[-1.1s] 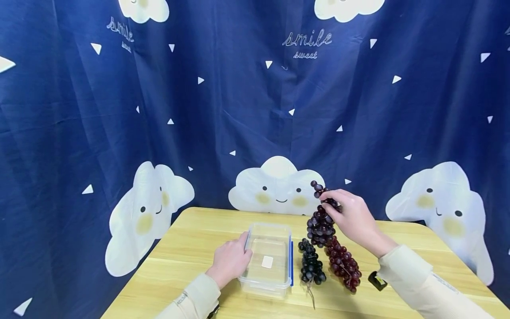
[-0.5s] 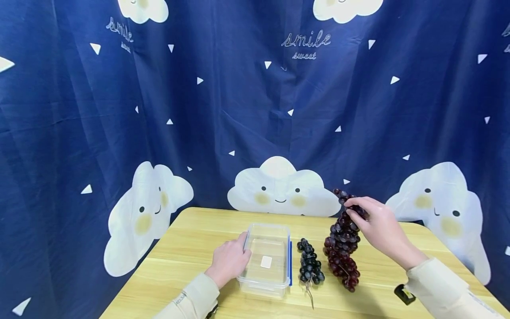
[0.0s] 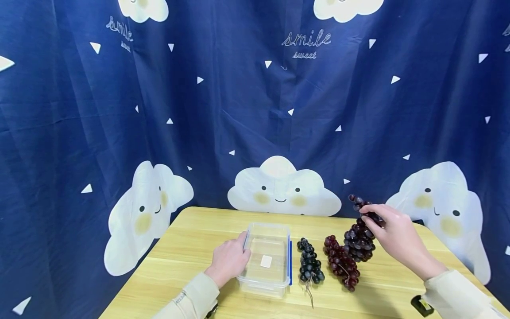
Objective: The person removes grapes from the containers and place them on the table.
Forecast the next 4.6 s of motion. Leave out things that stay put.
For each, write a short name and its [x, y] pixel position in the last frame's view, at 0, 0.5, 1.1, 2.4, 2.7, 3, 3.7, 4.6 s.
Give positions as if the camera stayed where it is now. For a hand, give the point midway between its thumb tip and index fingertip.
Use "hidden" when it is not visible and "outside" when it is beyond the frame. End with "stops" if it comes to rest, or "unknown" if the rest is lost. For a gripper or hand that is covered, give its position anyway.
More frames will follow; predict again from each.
dark purple grape bunch: [362, 234] [377, 243] [385, 255] [380, 260] [376, 257] [374, 255] stops
right hand: [362, 216] [378, 225] [386, 238] [380, 240] [372, 236] [367, 233] [362, 231] [357, 234]

